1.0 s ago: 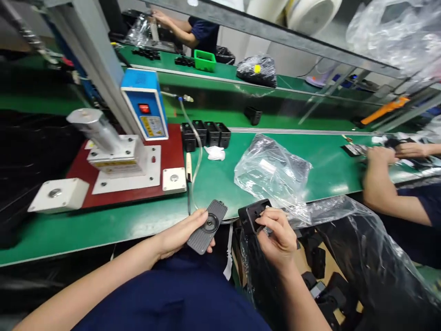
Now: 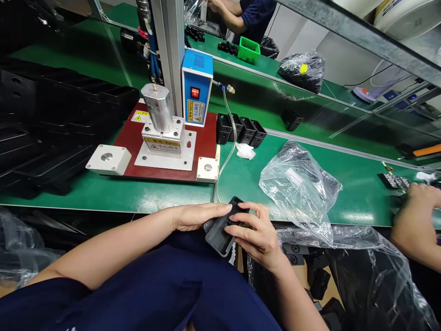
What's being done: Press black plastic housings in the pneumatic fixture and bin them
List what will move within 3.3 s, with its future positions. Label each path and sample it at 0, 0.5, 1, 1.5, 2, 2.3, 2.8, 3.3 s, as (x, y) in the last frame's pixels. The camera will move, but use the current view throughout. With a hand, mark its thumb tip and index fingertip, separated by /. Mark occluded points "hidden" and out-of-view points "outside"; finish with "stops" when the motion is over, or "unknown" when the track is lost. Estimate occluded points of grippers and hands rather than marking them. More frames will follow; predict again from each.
black plastic housing cover with round grille: (216, 223) (226, 218) (228, 220) (223, 230) (218, 234) (216, 234) (220, 234) (225, 226)
black plastic housing shell: (226, 230) (231, 226) (233, 227) (227, 236) (223, 241) (220, 240) (225, 241) (230, 234)
left hand: (233, 206)/(242, 216) (233, 227)/(239, 201) (226, 236)/(231, 218) (227, 248)/(223, 234) (216, 246)/(219, 238) (215, 246)/(217, 239) (220, 258)/(222, 237) (224, 245)/(224, 232)
right hand: (236, 232)/(226, 229) (228, 242)/(226, 227) (238, 223)/(249, 201) (236, 214)/(229, 214) (234, 215)/(225, 222) (231, 214)/(222, 221) (227, 237)/(226, 222) (234, 226)/(236, 206)

